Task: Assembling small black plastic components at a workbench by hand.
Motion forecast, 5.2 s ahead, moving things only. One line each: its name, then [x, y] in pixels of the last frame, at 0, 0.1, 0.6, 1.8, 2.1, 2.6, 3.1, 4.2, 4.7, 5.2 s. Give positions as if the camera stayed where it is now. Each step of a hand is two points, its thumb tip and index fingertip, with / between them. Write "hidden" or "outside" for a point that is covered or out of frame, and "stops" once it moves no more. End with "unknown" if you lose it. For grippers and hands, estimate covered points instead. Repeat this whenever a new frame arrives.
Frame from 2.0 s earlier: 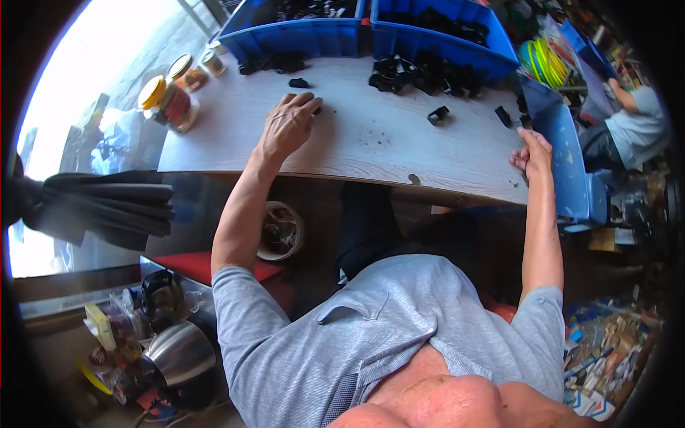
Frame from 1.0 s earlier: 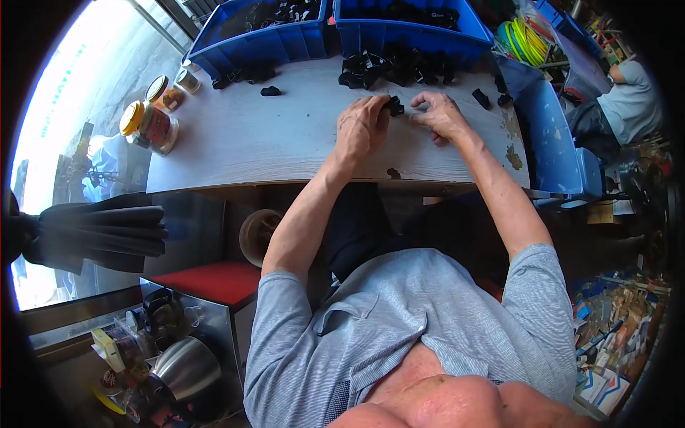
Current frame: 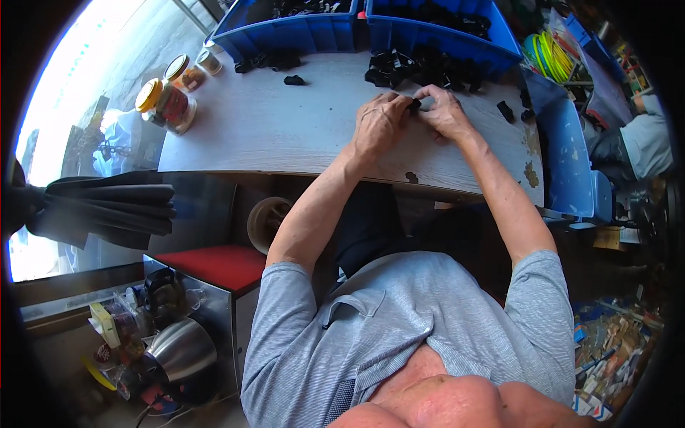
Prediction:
black plastic shell: [417, 104] [416, 109] [418, 111] [464, 109] [523, 117] hidden hidden hidden hidden hidden
black plastic insert: [294, 80] [294, 80] [294, 80] [296, 79] [315, 85] [337, 93] [381, 112] hidden hidden hidden
black plastic shell: hidden hidden hidden hidden hidden [468, 88] [464, 112] [452, 128] [520, 113] hidden
black plastic insert: hidden hidden hidden hidden hidden hidden hidden hidden [310, 73] [322, 84]
left hand: [405, 110]/[409, 100] [402, 114]/[407, 105] [401, 111]/[414, 104] [289, 83]/[292, 67] [307, 88]/[305, 80] [331, 103]/[334, 88] [377, 119]/[379, 104] [345, 77]/[352, 63] [317, 84]/[318, 76] [313, 93]/[317, 77]
right hand: [414, 114]/[416, 98] [414, 117]/[416, 104] [416, 119]/[411, 106] [463, 115]/[469, 111] [517, 109]/[523, 109] [453, 90]/[463, 82] [466, 119]/[472, 115] [454, 138]/[458, 130] [527, 110]/[529, 113] [473, 82]/[480, 90]

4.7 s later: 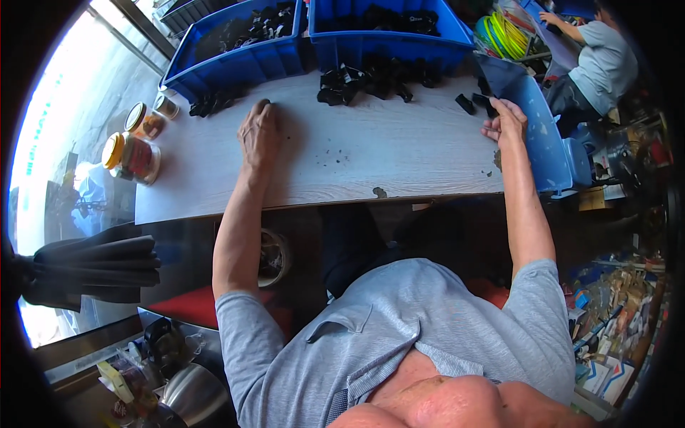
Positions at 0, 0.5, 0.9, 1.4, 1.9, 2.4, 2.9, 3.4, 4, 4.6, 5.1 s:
black plastic insert: [264, 103] [278, 111] [285, 108] [285, 110] [367, 128] [414, 138] hidden hidden hidden hidden hidden
black plastic shell: hidden hidden [431, 88] [433, 105] [409, 125] [420, 135] [410, 132] [411, 129] [475, 103] hidden hidden
black plastic insert: hidden hidden hidden hidden hidden hidden hidden [234, 112] [257, 107] [324, 132] [332, 131]
left hand: [273, 112]/[273, 103] [270, 122]/[273, 105] [279, 120]/[281, 102] [279, 119]/[280, 106] [359, 137]/[362, 121] [398, 146]/[412, 128] [250, 109]/[247, 91] [231, 120]/[228, 112] [258, 123]/[258, 110] [302, 141]/[313, 122] [338, 149]/[341, 130]
right hand: [487, 98]/[490, 100] [429, 80]/[437, 87] [427, 81]/[431, 88] [438, 103]/[440, 100] [416, 134]/[417, 124] [414, 145]/[409, 134] [411, 141]/[414, 130] [414, 136]/[420, 127] [477, 107]/[479, 106] [438, 100]/[444, 97] [418, 94]/[425, 89]

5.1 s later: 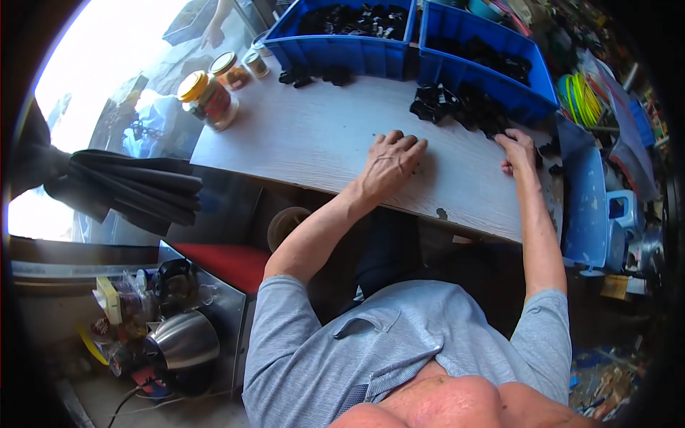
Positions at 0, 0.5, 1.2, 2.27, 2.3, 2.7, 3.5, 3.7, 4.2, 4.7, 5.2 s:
black plastic insert: [415, 142] [424, 145] [482, 178] hidden hidden hidden hidden hidden hidden hidden hidden
black plastic shell: [500, 135] [512, 154] [490, 176] [491, 161] [497, 161] [561, 177] hidden hidden hidden hidden hidden
black plastic insert: hidden hidden hidden hidden hidden [368, 101] hidden hidden hidden [402, 137] [414, 140]
black plastic shell: hidden [512, 134] [512, 134] [512, 134] [512, 134] [512, 134] [512, 134] [512, 134] [513, 133] [504, 144] [501, 146]
black plastic clip: [539, 158] [539, 158] [539, 158] [539, 158] [539, 158] [539, 158] [552, 141] hidden hidden hidden hidden
left hand: [415, 161]/[424, 144] [417, 156]/[422, 140] [472, 179]/[486, 170] [351, 95]/[354, 83] [354, 96]/[357, 85] [364, 112]/[370, 99] [379, 116]/[388, 103] [379, 120]/[392, 103] [400, 127]/[406, 116] [393, 145]/[402, 127] [402, 141]/[414, 129]
right hand: [499, 134]/[505, 131] [515, 160]/[516, 159] [488, 184]/[483, 172] [496, 170]/[498, 168] [502, 168]/[504, 166] [565, 167]/[567, 168] [544, 144]/[549, 146] [563, 156]/[563, 164] [511, 138]/[520, 133] [502, 152]/[507, 149] [498, 154]/[502, 143]

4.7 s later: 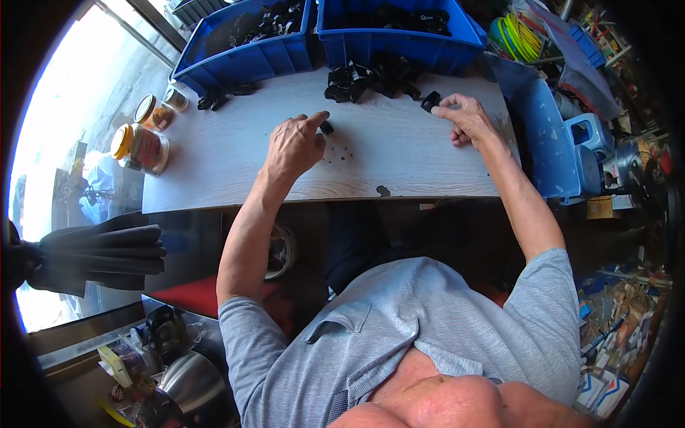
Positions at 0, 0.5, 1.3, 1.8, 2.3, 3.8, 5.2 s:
black plastic insert: [325, 127] [338, 126] [404, 132] [405, 134] hidden hidden hidden
black plastic shell: [430, 102] [429, 104] [409, 130] [408, 131] [408, 132] [494, 104] hidden
black plastic insert: hidden hidden hidden hidden hidden [278, 119] [346, 118]
left hand: [318, 138]/[323, 116] [326, 131]/[335, 115] [393, 135]/[405, 122] [394, 136]/[405, 124] [394, 143]/[405, 127] [281, 128]/[283, 114] [338, 123]/[334, 117]
right hand: [434, 109]/[441, 105] [431, 113]/[434, 100] [410, 138]/[406, 127] [409, 140]/[405, 131] [408, 139]/[405, 131] [490, 103]/[493, 106] [409, 95]/[410, 82]

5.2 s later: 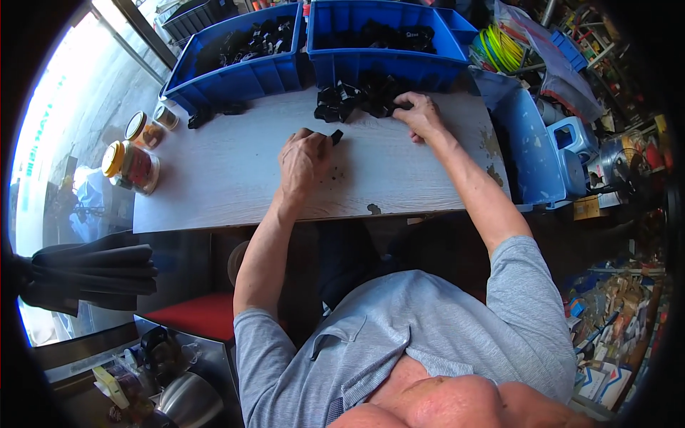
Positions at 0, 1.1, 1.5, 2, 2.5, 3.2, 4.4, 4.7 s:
black plastic insert: [335, 137] [361, 141] [395, 142] [399, 143] hidden hidden hidden hidden
black plastic shell: [402, 105] [391, 140] [402, 139] [407, 138] [395, 141] [397, 137] hidden hidden
black plastic insert: hidden hidden hidden hidden hidden [230, 126] [326, 145] [335, 156]
left hand: [327, 142]/[324, 136] [354, 149]/[355, 132] [381, 146]/[393, 132] [386, 148]/[398, 133] [356, 139]/[361, 120] [233, 144]/[233, 124] [327, 161]/[330, 147] [328, 162]/[326, 152]
right hand: [396, 113]/[397, 99] [389, 141]/[394, 135] [399, 149]/[393, 139] [399, 147]/[394, 138] [397, 148]/[398, 139] [396, 146]/[401, 135] [432, 102]/[438, 99] [398, 88]/[409, 83]

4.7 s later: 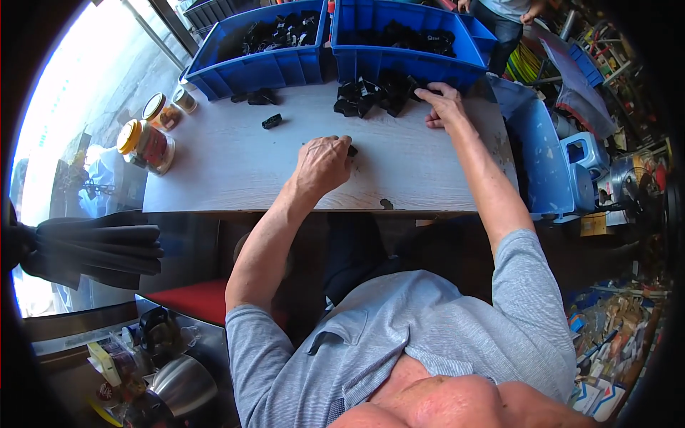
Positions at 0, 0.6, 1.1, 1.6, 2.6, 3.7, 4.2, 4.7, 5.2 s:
black plastic insert: [351, 151] [359, 144] [407, 149] [403, 151] hidden hidden hidden hidden hidden
black plastic shell: [415, 91] [423, 99] [414, 145] [411, 148] [466, 121] hidden hidden hidden hidden
black plastic insert: [272, 121] [272, 121] [272, 121] [272, 121] [277, 119] [318, 134] [401, 127] [400, 152] [394, 153]
black plastic shell: hidden hidden hidden hidden hidden [422, 109] [408, 133] [392, 132] [392, 132]
left hand: [344, 157]/[342, 147] [351, 154]/[355, 138] [398, 148]/[406, 138] [392, 155]/[405, 143] [277, 131]/[275, 111] [320, 140]/[318, 127] [393, 131]/[395, 122] [379, 161]/[395, 143] [373, 161]/[384, 144]
right hand: [416, 89]/[427, 86] [430, 105]/[435, 103] [413, 156]/[413, 149] [415, 159]/[412, 148] [469, 129]/[471, 129] [430, 112]/[434, 115] [405, 139]/[401, 136] [393, 162]/[389, 149] [393, 160]/[393, 148]

